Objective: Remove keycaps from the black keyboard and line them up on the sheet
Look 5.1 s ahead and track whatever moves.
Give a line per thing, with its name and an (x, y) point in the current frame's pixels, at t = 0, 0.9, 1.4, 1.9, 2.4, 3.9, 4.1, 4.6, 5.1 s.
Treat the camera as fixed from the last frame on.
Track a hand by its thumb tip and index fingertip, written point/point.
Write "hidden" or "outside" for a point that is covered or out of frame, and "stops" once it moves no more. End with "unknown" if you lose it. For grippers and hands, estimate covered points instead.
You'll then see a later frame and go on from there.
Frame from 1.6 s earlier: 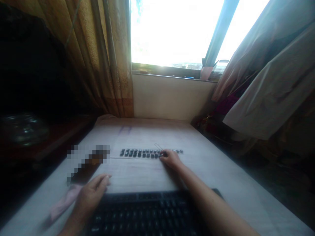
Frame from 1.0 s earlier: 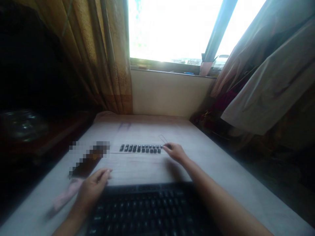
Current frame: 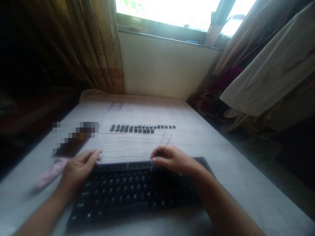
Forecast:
wire keycap puller: (160, 153) (156, 160) (156, 161) (159, 154) (160, 151) (141, 178) (139, 178) (162, 128) (159, 128)
small black keycap: hidden hidden hidden (153, 169) (147, 165) (133, 173) (133, 171) (159, 131) (156, 131)
left hand: (98, 154)/(99, 155) (99, 154)/(101, 154) (100, 155)/(102, 156) (100, 156)/(103, 158) (108, 159)/(108, 155) (134, 176)/(130, 176) (135, 177)/(132, 174) (87, 149)/(91, 151) (89, 150)/(93, 152)
right hand: (153, 161)/(152, 161) (151, 168)/(147, 169) (151, 168)/(148, 169) (150, 160)/(153, 163) (148, 158)/(148, 162) (136, 178)/(135, 176) (138, 176)/(135, 174) (160, 132)/(158, 129) (157, 133)/(155, 130)

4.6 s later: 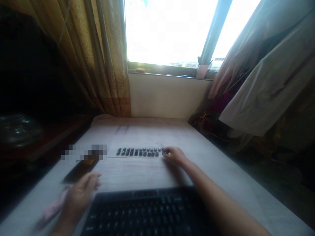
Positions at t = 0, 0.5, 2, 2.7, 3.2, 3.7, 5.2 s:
wire keycap puller: (167, 151) (163, 151) (176, 178) (169, 188) (166, 186) (175, 167) (147, 206)
small black keycap: hidden hidden hidden hidden hidden (165, 185) (141, 202)
left hand: (97, 174)/(99, 176) (98, 175)/(100, 178) (103, 178)/(103, 179) (103, 179)/(104, 180) (107, 182)/(107, 184) (107, 183)/(107, 186) (144, 206)/(143, 201)
right hand: (165, 155)/(163, 152) (162, 156)/(160, 152) (168, 187)/(167, 187) (164, 198)/(161, 199) (163, 197)/(165, 203) (167, 176)/(166, 181) (146, 209)/(142, 205)

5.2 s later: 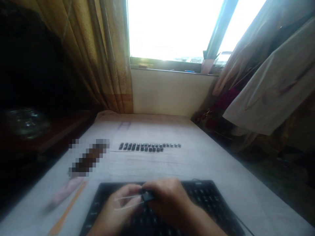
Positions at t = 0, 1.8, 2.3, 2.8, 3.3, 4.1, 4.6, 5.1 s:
wire keycap puller: (147, 196) (173, 146) (197, 151) (190, 158) (174, 175) (173, 175) (180, 163) (169, 180)
small black keycap: (141, 192) (167, 150) stops
small black keycap: hidden hidden hidden hidden hidden hidden (168, 181) (155, 195)
left hand: (144, 196)/(143, 192) (102, 167)/(103, 167) (103, 169)/(104, 168) (104, 170)/(104, 168) (103, 170)/(103, 167) (110, 172)/(111, 173) (112, 174)/(111, 172) (148, 205)/(148, 193)
right hand: (146, 199)/(142, 195) (170, 147)/(168, 146) (193, 146)/(186, 159) (182, 163)/(182, 162) (172, 183)/(168, 184) (169, 184)/(168, 187) (173, 167)/(172, 168) (161, 188)/(157, 192)

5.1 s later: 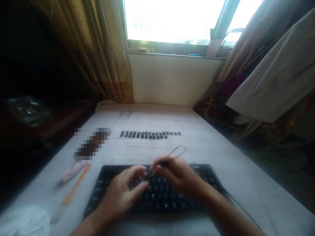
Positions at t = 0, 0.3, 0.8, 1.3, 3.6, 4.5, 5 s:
wire keycap puller: (165, 161) (161, 167) (162, 165) (152, 180) (196, 149) (186, 165) (181, 168)
small black keycap: (150, 172) (147, 177) (148, 179) (146, 179) (170, 136) stops
left hand: (146, 183)/(146, 174) (148, 182)/(149, 178) (149, 182)/(146, 177) (147, 181)/(145, 177) (106, 153)/(106, 155) (107, 156)/(106, 156) (107, 156)/(107, 155)
right hand: (157, 168)/(153, 171) (152, 174)/(147, 174) (159, 168)/(155, 173) (150, 183)/(147, 180) (192, 137)/(185, 152) (179, 172)/(177, 169) (177, 175)/(175, 174)

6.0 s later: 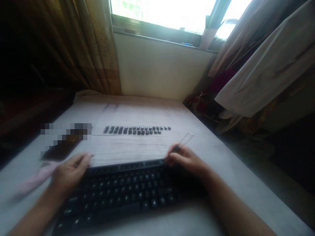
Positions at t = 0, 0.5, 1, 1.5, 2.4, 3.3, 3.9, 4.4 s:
wire keycap puller: (176, 149) (174, 153) (170, 160) (155, 172) (171, 129) (190, 136) (192, 157) (186, 167)
wide black keycap: (165, 164) (157, 165) (147, 172) (140, 172) (165, 132) stops
left hand: (90, 158)/(90, 157) (105, 166)/(104, 158) (139, 180)/(141, 173) (136, 177)/(137, 175) (132, 193)/(134, 162) (131, 192)/(135, 164) (119, 187)/(124, 165) (115, 191)/(122, 167)
right hand: (168, 155)/(169, 154) (164, 162)/(162, 160) (160, 168)/(156, 168) (147, 181)/(146, 177) (168, 133)/(167, 131) (189, 125)/(180, 137) (182, 163)/(183, 163) (180, 173)/(177, 175)

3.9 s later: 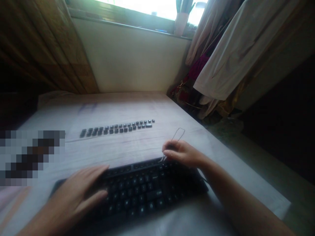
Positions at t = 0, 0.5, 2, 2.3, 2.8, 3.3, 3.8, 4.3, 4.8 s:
wire keycap puller: (171, 146) (167, 157) (169, 161) (171, 157) (173, 151) (153, 161) (150, 165) (149, 166) (140, 168)
small black keycap: hidden hidden hidden (161, 168) (158, 163) (135, 170) (133, 175) (131, 176) (132, 171)
left hand: (102, 192)/(107, 168) (99, 198)/(104, 171) (101, 196)/(105, 170) (102, 195)/(106, 171) (106, 192)/(108, 171) (136, 183)/(135, 175) (134, 181)/(134, 179) (132, 181)/(131, 178) (130, 177)/(131, 173)
right hand: (163, 154)/(164, 154) (162, 164)/(160, 166) (161, 167)/(160, 168) (163, 160)/(163, 163) (161, 158)/(163, 160) (138, 170)/(137, 173) (137, 173)/(136, 175) (146, 168)/(140, 176) (139, 170)/(136, 167)

